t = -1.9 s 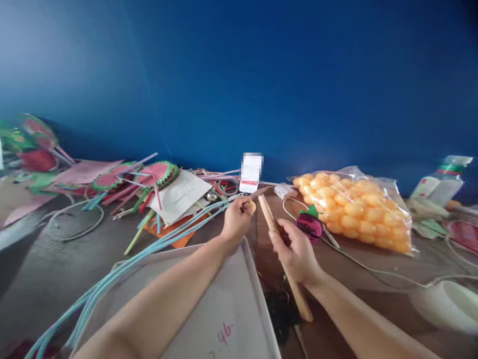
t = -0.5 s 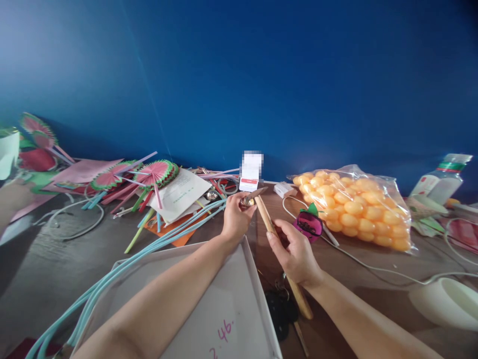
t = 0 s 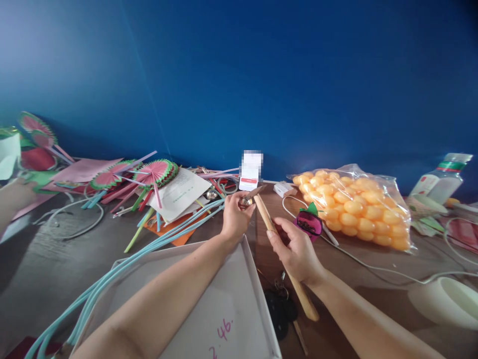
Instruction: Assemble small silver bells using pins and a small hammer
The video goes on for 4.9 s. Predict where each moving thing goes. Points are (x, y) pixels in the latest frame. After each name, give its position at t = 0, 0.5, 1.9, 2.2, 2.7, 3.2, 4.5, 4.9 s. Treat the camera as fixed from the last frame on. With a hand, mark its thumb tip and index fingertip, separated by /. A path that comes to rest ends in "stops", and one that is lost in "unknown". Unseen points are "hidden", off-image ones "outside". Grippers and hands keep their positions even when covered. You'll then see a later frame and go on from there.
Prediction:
small silver bell: (246, 201) (244, 201) (244, 197) (243, 197) (242, 197) (243, 197) (268, 215) (272, 221)
left hand: (252, 205)/(248, 196) (251, 204)/(245, 195) (253, 201)/(246, 192) (251, 201)/(244, 192) (251, 201)/(244, 191) (250, 201)/(244, 191) (263, 222)/(270, 204) (266, 228)/(275, 210)

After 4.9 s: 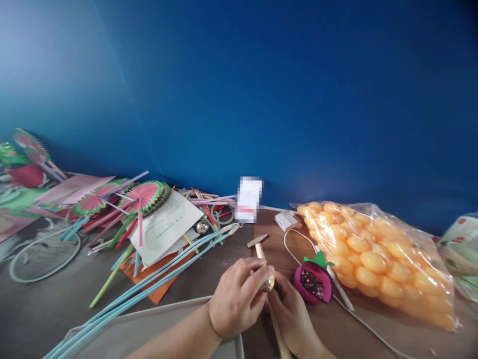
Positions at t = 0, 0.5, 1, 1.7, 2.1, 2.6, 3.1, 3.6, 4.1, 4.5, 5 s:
small wooden-handled hammer: (276, 317) (274, 311) (273, 315) (274, 317) (275, 316) (275, 323) (272, 325) (271, 331) (276, 312) (278, 334) (278, 338)
small silver bell: (267, 282) (270, 289) (271, 290) (270, 287) (270, 288) (267, 280) (261, 270) (256, 259) (244, 246) (240, 243) (241, 242)
left hand: (260, 289)/(272, 269) (262, 295)/(276, 276) (264, 296)/(277, 278) (264, 294)/(277, 273) (266, 297)/(279, 276) (267, 290)/(274, 267) (265, 281)/(263, 255) (262, 270)/(254, 246) (250, 255)/(245, 236) (245, 249)/(241, 234) (246, 248)/(240, 233)
right hand: (266, 283)/(263, 288) (264, 285)/(260, 278) (264, 283)/(258, 276) (263, 284)/(257, 275) (264, 285)/(257, 275) (263, 282)/(259, 275) (261, 283)/(258, 281) (259, 284)/(256, 278) (268, 279)/(270, 258) (272, 312)/(282, 268) (267, 310)/(270, 269)

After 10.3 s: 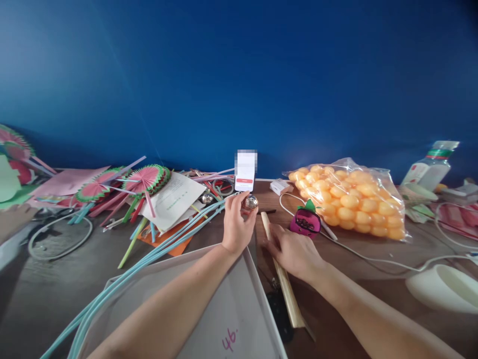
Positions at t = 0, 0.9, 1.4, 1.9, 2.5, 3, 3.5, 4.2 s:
right hand: (267, 240)/(271, 233) (308, 212)/(303, 215) (304, 223)/(305, 230) (307, 225)/(307, 230) (302, 208)/(300, 208) (304, 225)/(302, 230) (306, 227)/(306, 231) (297, 216)/(297, 215)

